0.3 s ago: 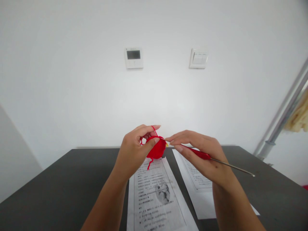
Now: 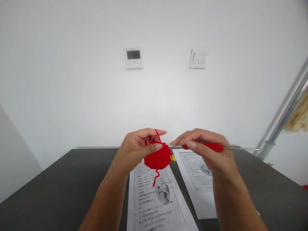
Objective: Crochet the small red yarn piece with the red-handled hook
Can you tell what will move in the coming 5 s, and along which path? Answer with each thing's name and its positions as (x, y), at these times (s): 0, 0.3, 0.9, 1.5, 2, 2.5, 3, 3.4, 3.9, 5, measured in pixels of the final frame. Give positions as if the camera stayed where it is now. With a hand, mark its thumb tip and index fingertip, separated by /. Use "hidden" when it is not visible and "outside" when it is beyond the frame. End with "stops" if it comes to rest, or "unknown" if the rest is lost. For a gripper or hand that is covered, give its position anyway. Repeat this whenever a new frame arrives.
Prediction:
red crochet piece with yellow stitch marker: (158, 157) (158, 170) (155, 178) (155, 169) (155, 161) (153, 155) (153, 156) (152, 149) (155, 143) (154, 141)
red-handled crochet hook: (211, 147) (206, 144) (200, 147) (193, 144) (199, 150) (200, 161) (200, 163) (199, 161) (197, 158) (179, 167)
left hand: (163, 144)/(165, 134) (165, 156)/(169, 142) (164, 158)/(169, 150) (163, 154)/(166, 144) (162, 146)/(163, 137) (160, 142)/(162, 131) (164, 145)/(165, 134) (163, 141)/(163, 130) (161, 132)/(166, 126) (153, 124)/(158, 124)
right hand: (185, 142)/(181, 145) (193, 144)/(187, 149) (194, 154)/(187, 156) (189, 144)/(186, 149) (188, 150)/(183, 149) (177, 154)/(165, 153) (176, 155)/(163, 157) (174, 152)/(162, 153) (174, 145)/(163, 142) (164, 150)/(154, 147)

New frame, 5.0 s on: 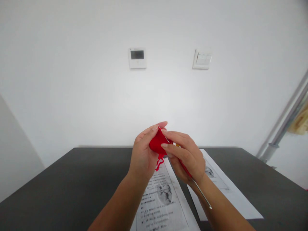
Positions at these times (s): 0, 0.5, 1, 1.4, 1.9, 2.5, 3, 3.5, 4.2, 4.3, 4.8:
red crochet piece with yellow stitch marker: (159, 142) (157, 151) (155, 147) (155, 147) (152, 149) (151, 151) (152, 151) (154, 151) (148, 154) stops
red-handled crochet hook: (185, 168) (196, 162) (193, 161) (196, 158) (198, 154) (206, 149) (209, 148) (205, 147) (209, 152) (211, 154) (213, 154)
left hand: (157, 125)/(163, 125) (157, 126)/(163, 133) (162, 133)/(164, 129) (166, 141)/(165, 131) (165, 143)/(165, 133) (165, 144)/(165, 137) (165, 145)/(165, 138) (166, 145)/(165, 138) (161, 146)/(164, 139) (160, 147)/(164, 140) (162, 152)/(166, 144)
right hand: (168, 151)/(159, 148) (173, 151)/(164, 150) (170, 149)/(162, 149) (173, 149)/(164, 148) (174, 149)/(170, 146) (183, 147)/(179, 144) (185, 147)/(182, 145) (184, 147)/(181, 143) (185, 151)/(180, 149) (184, 154)/(178, 151) (188, 156)/(182, 154)

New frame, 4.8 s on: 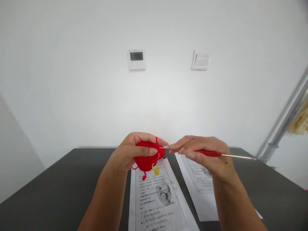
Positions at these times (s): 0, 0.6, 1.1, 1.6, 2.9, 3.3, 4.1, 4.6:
red crochet piece with yellow stitch marker: (146, 156) (155, 155) (148, 155) (151, 158) (152, 150) (155, 154) stops
red-handled crochet hook: (209, 153) (211, 149) (210, 153) (208, 146) (196, 143) (195, 153) (199, 149) (205, 150)
left hand: (160, 152)/(164, 144) (164, 152)/(162, 150) (159, 149)/(163, 142) (160, 154)/(163, 149) (159, 142)/(158, 138) (164, 146)/(165, 133) (162, 141)/(162, 133) (160, 143)/(162, 135)
right hand: (185, 156)/(179, 154) (188, 151)/(185, 150) (187, 155)/(183, 154) (193, 147)/(188, 148) (181, 138)/(178, 139) (171, 150)/(167, 147) (175, 145)/(173, 144) (183, 148)/(178, 149)

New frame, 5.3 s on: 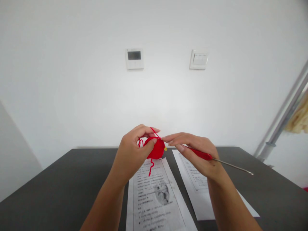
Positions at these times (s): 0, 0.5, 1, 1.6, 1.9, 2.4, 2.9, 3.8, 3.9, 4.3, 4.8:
red crochet piece with yellow stitch marker: (155, 148) (153, 142) (152, 140) (156, 146) (157, 146) (157, 144) (156, 141) (156, 140) (155, 140) (154, 143) (155, 146)
red-handled crochet hook: (202, 154) (193, 159) (186, 162) (187, 154) (189, 155) (182, 161) (177, 159) (180, 158) (180, 158) (180, 157) (185, 155)
left hand: (152, 139)/(158, 137) (151, 135)/(159, 135) (151, 135)/(158, 136) (157, 135)/(155, 124) (160, 135)/(159, 125) (161, 132)/(161, 124) (161, 129)/(159, 121) (159, 130)/(157, 120) (158, 130)/(157, 120) (159, 132)/(157, 121) (159, 133)/(158, 123)
right hand: (177, 147)/(168, 149) (172, 147)/(160, 146) (166, 148)/(156, 146) (166, 145)/(161, 142) (168, 147)/(163, 144) (165, 148)/(160, 142) (164, 145)/(159, 139) (166, 144)/(160, 140) (166, 144)/(160, 140) (165, 145)/(159, 142) (167, 143)/(159, 143)

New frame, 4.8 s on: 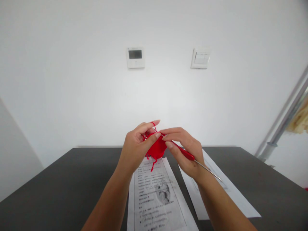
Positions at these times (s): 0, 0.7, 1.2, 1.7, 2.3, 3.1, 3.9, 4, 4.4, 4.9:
red crochet piece with yellow stitch marker: (156, 145) (156, 143) (156, 144) (153, 138) (156, 146) (158, 162) (155, 159) (156, 161) (155, 156) (156, 157)
red-handled crochet hook: (187, 154) (186, 154) (190, 153) (191, 152) (202, 149) (205, 142) (201, 145) (201, 145) (204, 149) (200, 158)
left hand: (161, 133)/(160, 122) (160, 132)/(159, 122) (161, 133)/(158, 122) (155, 131)/(155, 121) (159, 136)/(160, 129) (163, 148)/(167, 139) (163, 145)/(165, 138) (162, 146)/(165, 138) (161, 143)/(161, 140) (162, 143)/(161, 140)
right hand: (168, 142)/(161, 142) (168, 142)/(161, 140) (169, 142)/(161, 141) (171, 143)/(163, 142) (176, 143)/(170, 143) (194, 141)/(185, 144) (192, 146)/(185, 147) (193, 147)/(186, 147) (190, 150)/(184, 150) (174, 154)/(168, 152)

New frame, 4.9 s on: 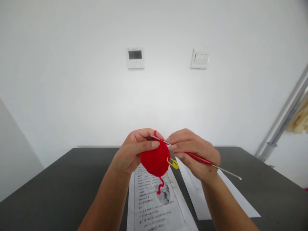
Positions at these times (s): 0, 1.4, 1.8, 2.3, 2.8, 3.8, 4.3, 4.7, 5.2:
red crochet piece with yellow stitch marker: (155, 158) (157, 153) (158, 146) (158, 142) (160, 145) (156, 153) (153, 158) (157, 156) (151, 161)
red-handled crochet hook: (199, 158) (194, 161) (195, 158) (187, 163) (186, 164) (196, 155) (197, 155) stops
left hand: (162, 144)/(160, 141) (166, 143)/(166, 127) (165, 136)/(163, 125) (163, 133)/(161, 120) (167, 134)/(165, 119) (165, 143)/(167, 129) (164, 145)/(168, 132) (168, 145)/(167, 130) (162, 146)/(165, 131)
right hand: (174, 155)/(168, 152) (170, 151)/(162, 150) (171, 146)/(164, 144) (170, 144)/(162, 140) (169, 145)/(162, 141) (172, 146)/(164, 147) (172, 149)/(164, 151) (171, 148)/(163, 149) (172, 152)/(166, 150)

